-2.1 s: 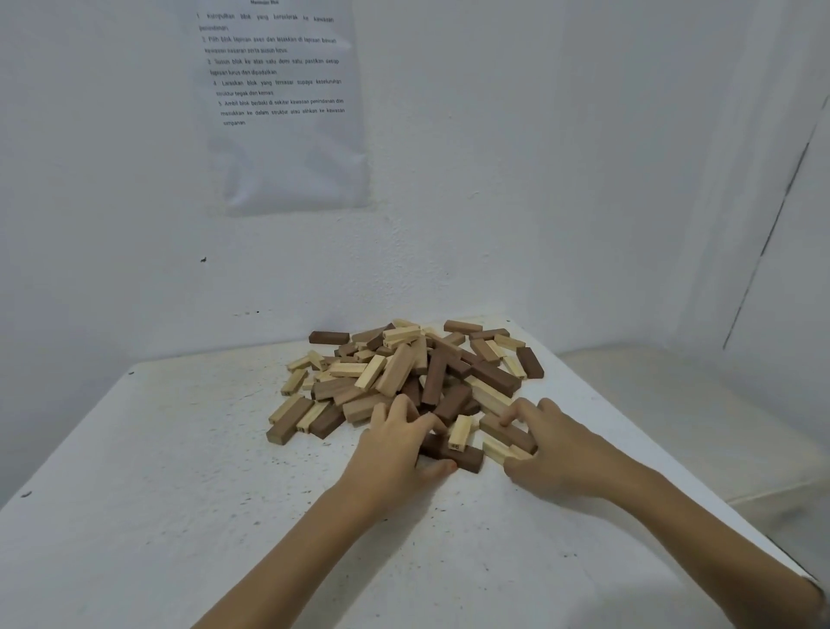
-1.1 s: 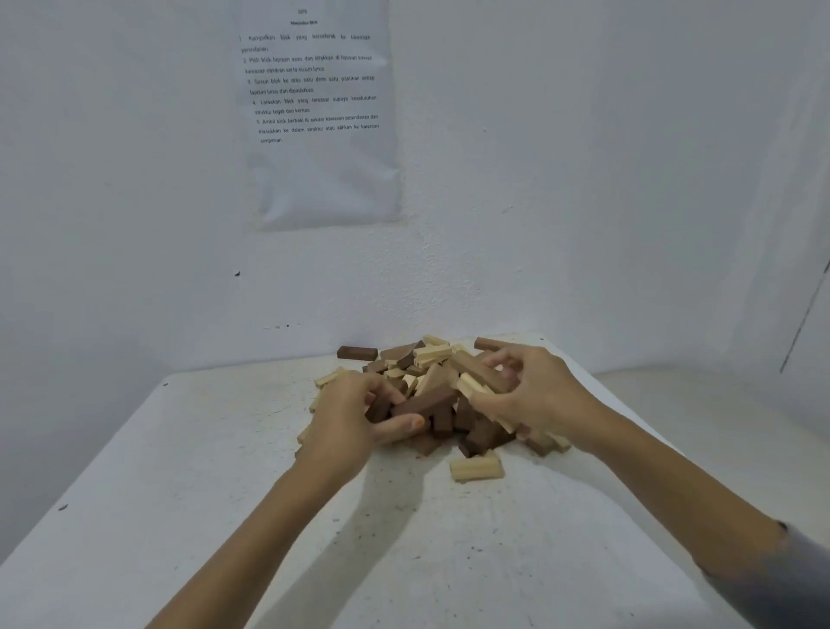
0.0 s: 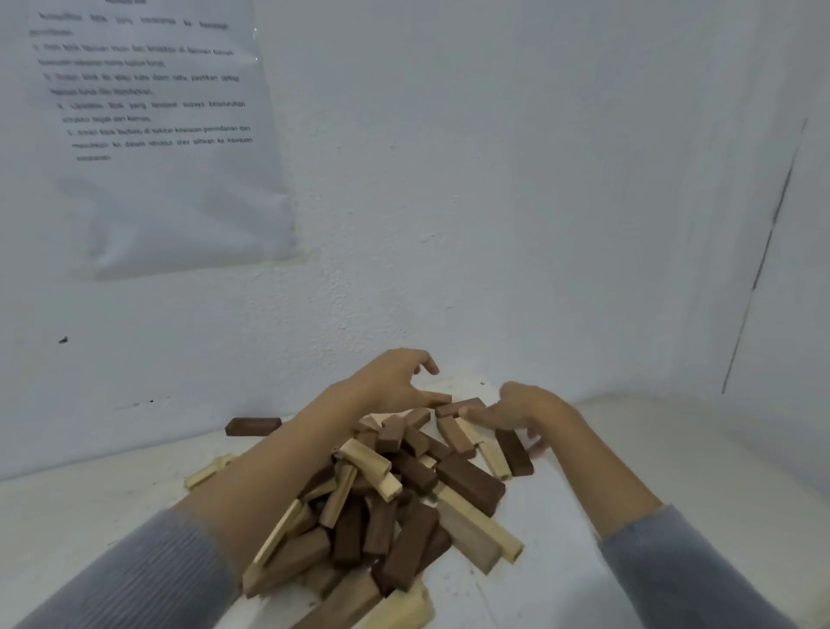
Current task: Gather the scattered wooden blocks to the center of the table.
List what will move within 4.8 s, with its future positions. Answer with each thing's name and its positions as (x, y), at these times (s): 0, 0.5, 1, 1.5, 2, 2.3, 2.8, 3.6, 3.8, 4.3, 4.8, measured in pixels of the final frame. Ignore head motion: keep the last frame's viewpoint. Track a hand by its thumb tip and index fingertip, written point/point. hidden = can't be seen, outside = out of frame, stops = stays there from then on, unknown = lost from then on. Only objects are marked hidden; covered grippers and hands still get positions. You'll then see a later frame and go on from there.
medium brown wooden block: hidden (436, 399) (435, 400) (426, 392) (406, 355) (332, 378) (264, 450) (273, 459) stops
medium brown wooden block: (460, 409) (460, 409) (453, 410) (461, 389) (441, 359) (357, 351) (279, 427) (298, 432) stops
dark brown wooden block: (253, 427) (253, 427) (253, 427) (253, 427) (253, 427) (253, 427) (258, 426) (265, 425) (267, 427) (258, 435) (244, 400)
tan wooden block: hidden hidden hidden hidden hidden hidden hidden hidden hidden (309, 417) (292, 369)
left hand: (452, 396)/(439, 369) (435, 423)/(442, 388) (429, 424)/(434, 393) (412, 402)/(424, 386) (390, 362)/(406, 350) (311, 390)/(327, 375) (228, 430)/(256, 408) (269, 434)/(267, 412) (270, 438)/(268, 417) (261, 440)/(259, 425) (251, 396)/(246, 386)
right hand: (461, 406)/(502, 397) (460, 438)/(486, 404) (455, 419)/(473, 400) (462, 405)/(478, 395) (448, 382)/(452, 379) (365, 376)/(372, 367) (268, 421)/(320, 420) (317, 397)/(317, 391) (300, 404)/(299, 398) (332, 407)/(313, 408) (310, 387)/(289, 358)

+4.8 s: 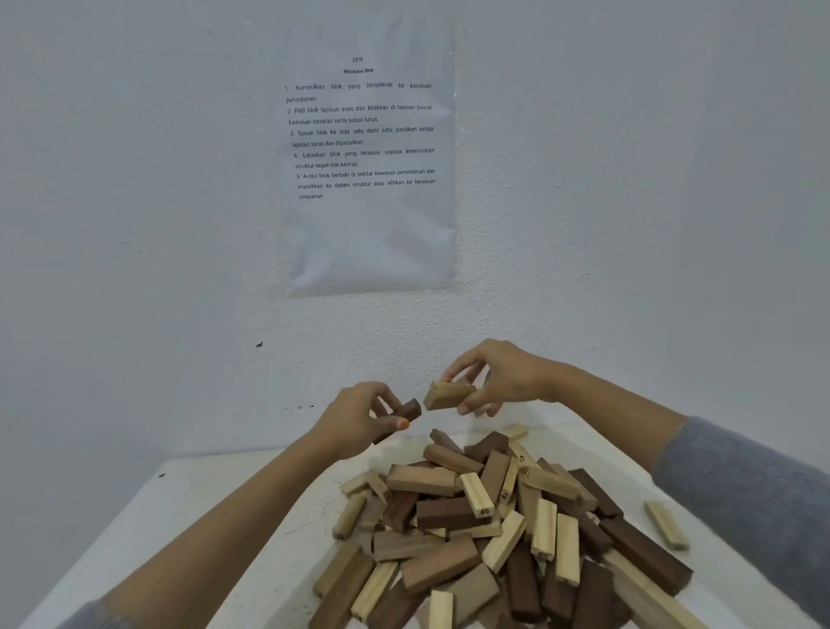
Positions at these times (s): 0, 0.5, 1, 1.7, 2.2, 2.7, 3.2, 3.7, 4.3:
pile of wooden blocks: (495, 534) (495, 534) (495, 534) (495, 524) (510, 515) (513, 518) (509, 519) (500, 510) (511, 518)
dark brown wooden block: (398, 419) (436, 477) hidden hidden hidden hidden hidden hidden hidden
tan wooden block: (450, 396) (481, 473) (503, 500) (503, 500) (503, 500) (503, 500) hidden hidden hidden
left hand: (407, 417)/(400, 406) (454, 443)/(455, 447) outside/(362, 507) outside/(395, 469) outside/(416, 460) outside/(413, 446) outside/(492, 485) outside/(486, 475) (555, 603)/(513, 459)
right hand: (463, 416)/(440, 384) (492, 477)/(462, 439) outside/(474, 534) outside/(481, 532) outside/(483, 496) outside/(508, 486) (664, 520)/(668, 463) (619, 483)/(626, 457) (658, 474)/(632, 462)

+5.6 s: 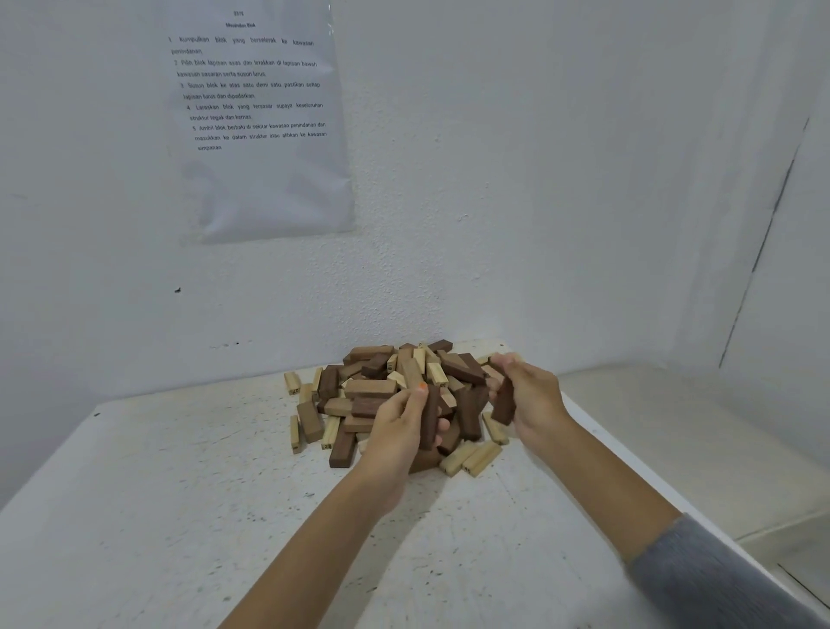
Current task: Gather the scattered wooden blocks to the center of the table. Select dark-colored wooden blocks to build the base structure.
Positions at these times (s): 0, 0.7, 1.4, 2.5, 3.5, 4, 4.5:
dark brown wooden block: (429, 418) (351, 486) (312, 583) (302, 577) (163, 593) (39, 582) (31, 587)
dark brown wooden block: (504, 399) (387, 477) (339, 577) (328, 569) (196, 582) (75, 570) (67, 574)
dark brown wooden block: hidden (454, 502) (396, 537) (355, 558) (227, 566) (111, 558) (103, 561)
left hand: (423, 386)/(445, 396) (342, 454)/(355, 444) (301, 534)/(302, 522) outside/(334, 584) outside/(187, 620) outside/(39, 612) outside/(31, 617)
right hand: (502, 358)/(488, 364) (360, 477)/(373, 468) (353, 511)/(333, 502) (330, 628)/(323, 584) outside/(192, 622) (45, 624)/(47, 605) (43, 623)/(38, 612)

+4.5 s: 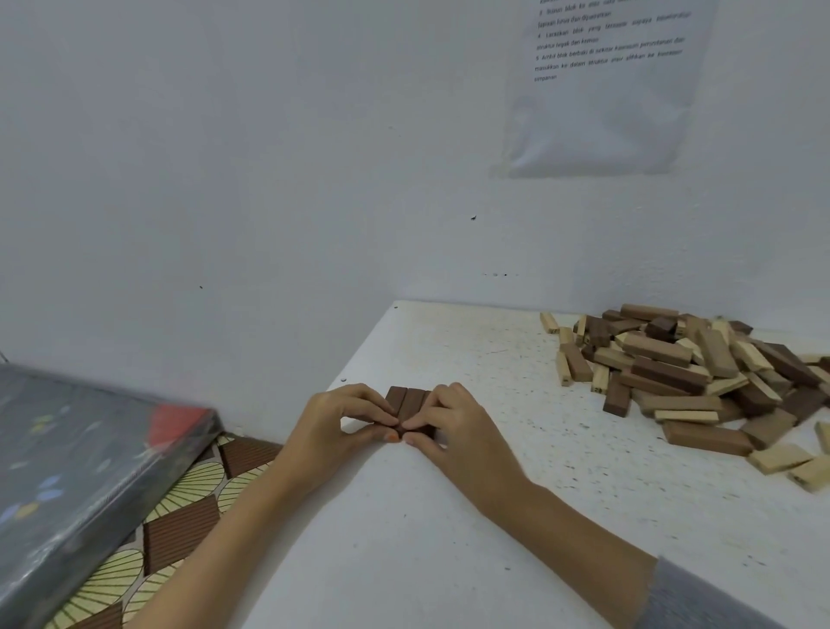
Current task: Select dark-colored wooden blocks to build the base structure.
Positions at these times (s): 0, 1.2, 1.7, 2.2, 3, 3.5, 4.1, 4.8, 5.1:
medium brown wooden block: hidden hidden hidden hidden hidden hidden (608, 331) (616, 280) (609, 295)
medium brown wooden block: hidden hidden hidden hidden (722, 411) (729, 413) (727, 399) (692, 339) (679, 316)
left hand: (397, 436)/(399, 424) (396, 434)/(398, 424) (387, 388)/(387, 410) (615, 391)/(612, 421) (729, 449)/(716, 423) (671, 323)/(682, 333) (617, 300)/(638, 322) (629, 264)/(634, 256) (619, 281)/(621, 267)
right hand: (403, 431)/(399, 423) (402, 429)/(400, 421) (426, 399)/(427, 409) (647, 395)/(648, 404) (740, 415)/(721, 406) (708, 406)/(703, 384) (717, 411)/(719, 393) (669, 277)/(665, 294) (622, 312)/(650, 306)

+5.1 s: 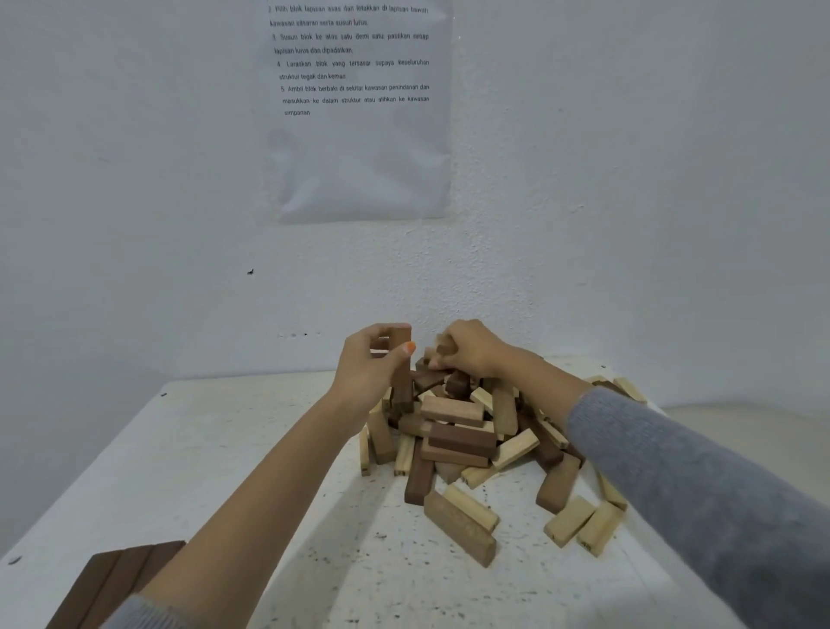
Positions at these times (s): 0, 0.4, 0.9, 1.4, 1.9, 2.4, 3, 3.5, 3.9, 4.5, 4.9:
medium brown wooden block: (401, 355) (391, 401) (392, 594) (393, 625) (400, 628) outside outside stops
medium brown wooden block: (438, 355) (425, 372) (435, 573) (429, 618) (432, 608) (412, 607) (416, 601) (416, 606) (419, 593) (419, 608) (417, 609)
medium brown wooden block: (461, 378) (442, 346) (474, 521) (458, 556) (465, 596) (416, 579) (416, 574) (415, 579) (418, 566) (417, 580) (413, 575)
left hand: (408, 339)/(410, 322) (399, 383)/(399, 351) (401, 568)/(417, 529) (391, 587)/(402, 546) (385, 605)/(407, 552) outside/(363, 536) outside/(368, 534) outside/(368, 532) outside/(362, 528) outside/(392, 599) outside/(387, 585)
right hand: (428, 364)/(450, 355) (400, 355)/(422, 357) (415, 533)/(417, 523) (416, 564)/(430, 512) (452, 557)/(459, 543) outside/(424, 515) outside/(458, 527) outside/(460, 525) outside/(462, 522) outside/(422, 597) outside/(420, 573)

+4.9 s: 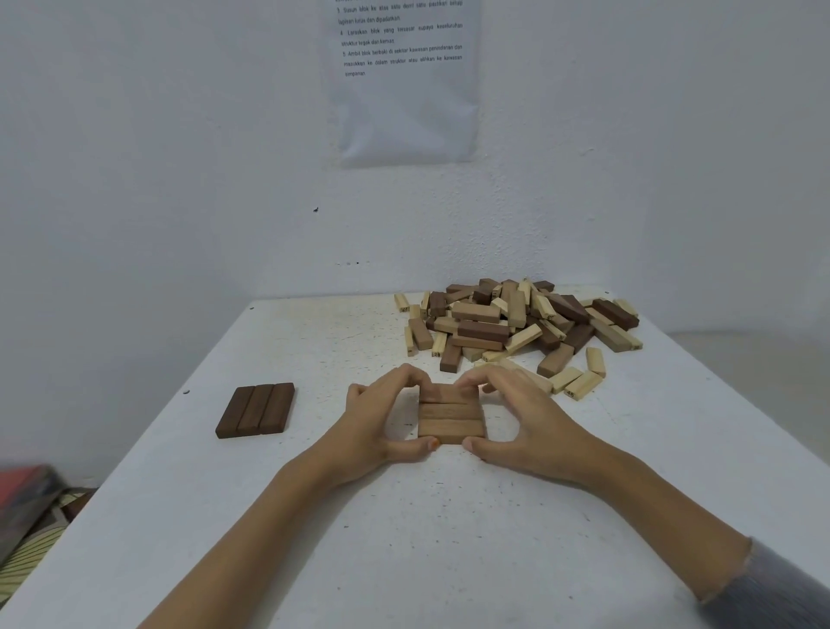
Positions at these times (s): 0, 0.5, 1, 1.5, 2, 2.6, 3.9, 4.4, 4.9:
medium brown wooden block: (451, 431) (451, 435) (362, 404) (250, 401) (249, 414) stops
medium brown wooden block: (451, 411) (451, 415) (363, 383) (253, 382) (254, 395) stops
medium brown wooden block: (449, 393) (449, 399) (363, 367) (256, 367) (258, 380) stops
left hand: (442, 440)/(431, 398) (436, 448)/(424, 383) (343, 421)/(335, 346) (233, 416)/(231, 357) (235, 427)/(230, 362) (229, 415)/(217, 363) (228, 416)/(228, 378) (276, 372)/(286, 346) (445, 351)/(454, 341)
right hand: (459, 439)/(453, 390) (456, 452)/(456, 377) (376, 419)/(384, 341) (264, 412)/(278, 343) (269, 421)/(277, 358) (262, 425)/(290, 349) (273, 416)/(303, 363) (362, 376)/(352, 355) (536, 357)/(526, 340)

